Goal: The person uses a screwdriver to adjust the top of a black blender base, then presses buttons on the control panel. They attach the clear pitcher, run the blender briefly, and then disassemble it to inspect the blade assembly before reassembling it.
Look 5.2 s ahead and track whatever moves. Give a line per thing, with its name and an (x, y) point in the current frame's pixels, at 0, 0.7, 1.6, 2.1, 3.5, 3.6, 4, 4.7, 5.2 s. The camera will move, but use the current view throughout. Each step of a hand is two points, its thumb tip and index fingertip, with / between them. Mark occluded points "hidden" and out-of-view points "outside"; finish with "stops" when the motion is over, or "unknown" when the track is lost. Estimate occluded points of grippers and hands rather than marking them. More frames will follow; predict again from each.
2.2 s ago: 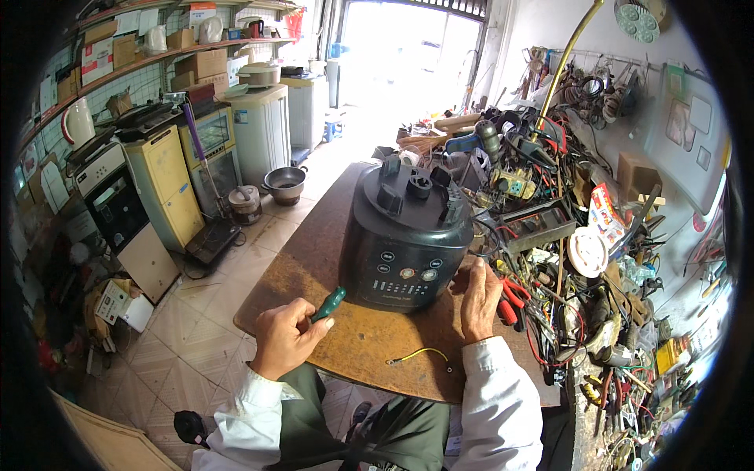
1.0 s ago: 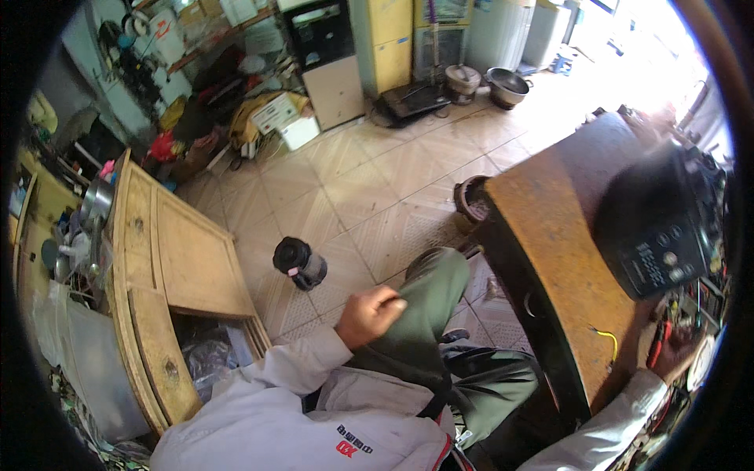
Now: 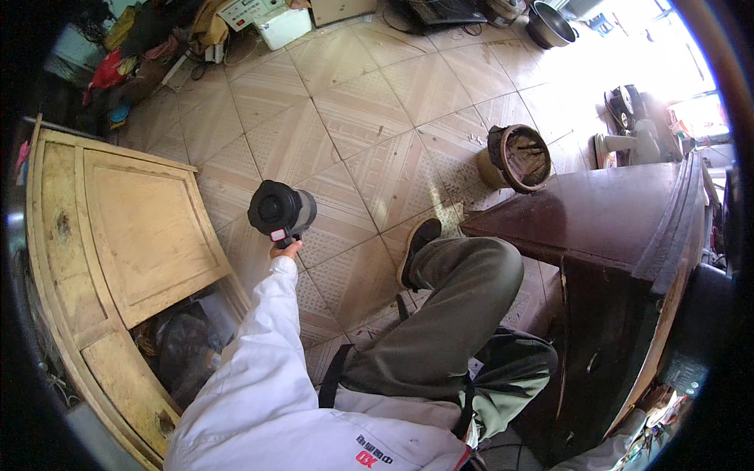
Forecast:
clear blender pitcher with black lid: (283, 211) (300, 233) hidden hidden hidden hidden hidden hidden hidden
left hand: (298, 237)/(290, 236) (281, 257)/(279, 252) unknown

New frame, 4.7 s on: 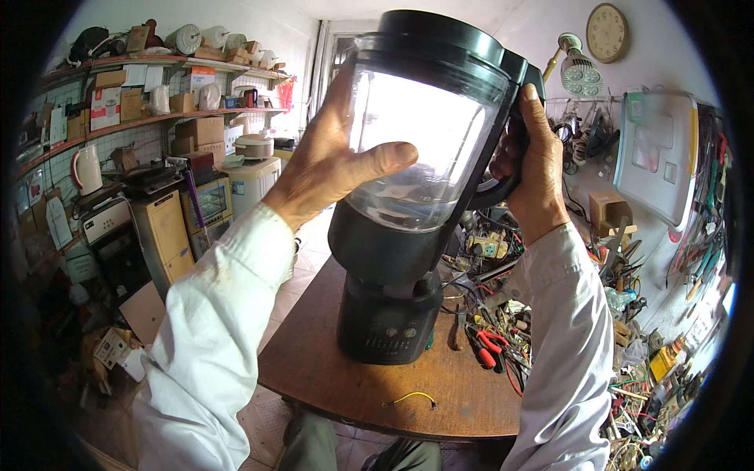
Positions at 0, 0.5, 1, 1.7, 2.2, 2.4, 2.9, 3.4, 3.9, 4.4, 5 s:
clear blender pitcher with black lid: (415, 153) (419, 183) (422, 188) (413, 192) (417, 194) (416, 191) (416, 197) stops
left hand: (428, 160)/(381, 53) (432, 192)/(374, 106) (440, 193)/(383, 109) (426, 191)/(384, 124) (435, 197)/(386, 126) (434, 197)/(387, 127) (430, 206)/(395, 144) (335, 255)/(323, 236) (336, 313)/(339, 309) stops
right hand: (527, 89)/(513, 125) (502, 127)/(491, 158) (505, 129)/(493, 159) (489, 125)/(478, 155) (496, 132)/(483, 163) (493, 131)/(484, 164) (495, 141)/(483, 173) (496, 144)/(484, 173) (470, 290)/(456, 302) (436, 321)/(437, 331) (432, 336)/(433, 331)

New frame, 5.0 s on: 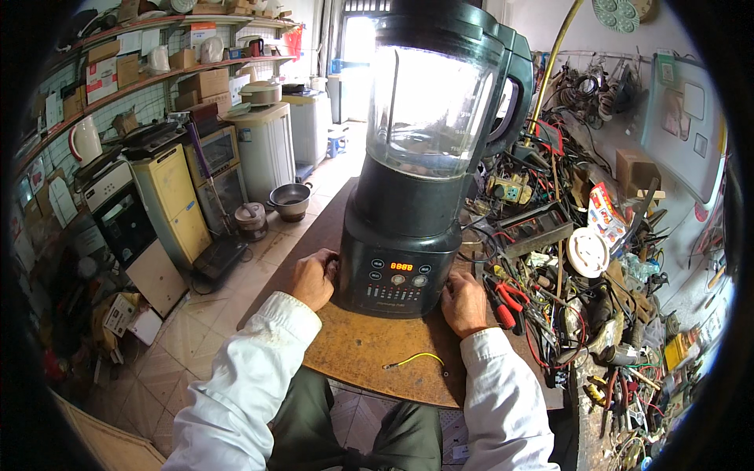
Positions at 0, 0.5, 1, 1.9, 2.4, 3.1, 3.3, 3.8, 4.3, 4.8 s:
right hand: (443, 286)/(445, 280) (445, 286)/(446, 280) (422, 288)/(456, 243) (420, 281)/(456, 242) stops

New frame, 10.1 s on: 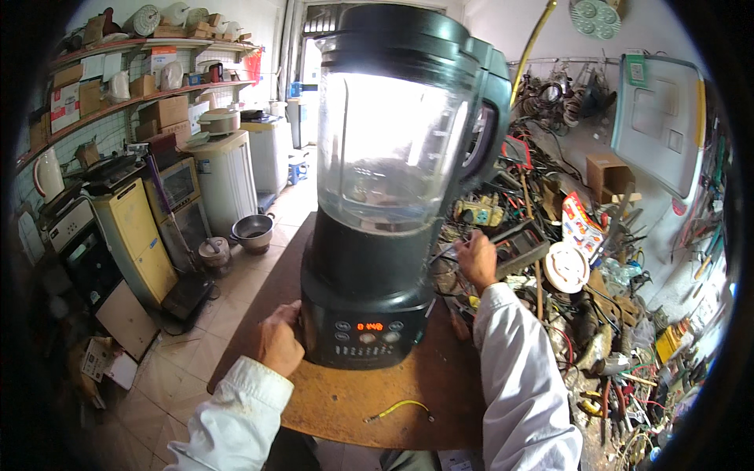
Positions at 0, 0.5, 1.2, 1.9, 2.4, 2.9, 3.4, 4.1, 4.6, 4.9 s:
right hand: (456, 241)/(469, 246) (464, 219)/(477, 214) (469, 221)/(483, 219) (469, 223)/(484, 219) (467, 225)/(479, 222) (469, 225)/(481, 221) (469, 218)/(483, 212) (469, 216)/(486, 209) (447, 285)/(435, 290) (434, 317)/(424, 312)

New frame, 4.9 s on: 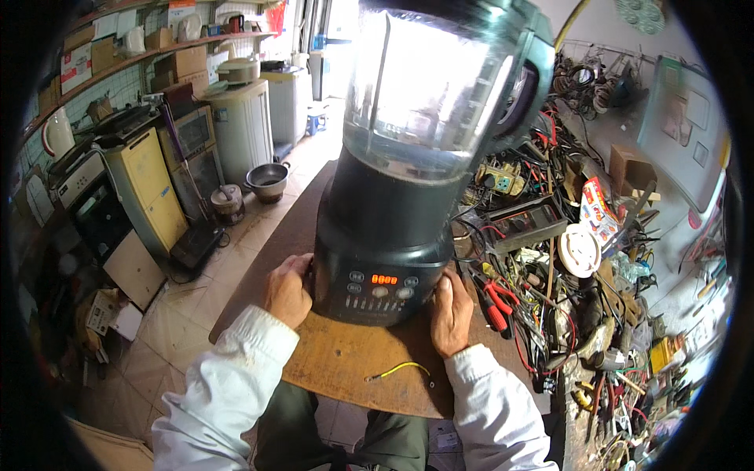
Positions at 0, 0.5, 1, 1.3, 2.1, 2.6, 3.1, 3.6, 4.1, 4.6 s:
left hand: (302, 274)/(314, 258) (297, 270)/(309, 255) (308, 291)/(306, 278) (310, 293)/(309, 278) (320, 300)/(315, 279) (323, 316)/(312, 287) stops
right hand: (446, 278)/(436, 272) (437, 274)/(433, 262) (426, 266)/(430, 246) (416, 265)/(427, 243) (412, 279)/(445, 230) stops

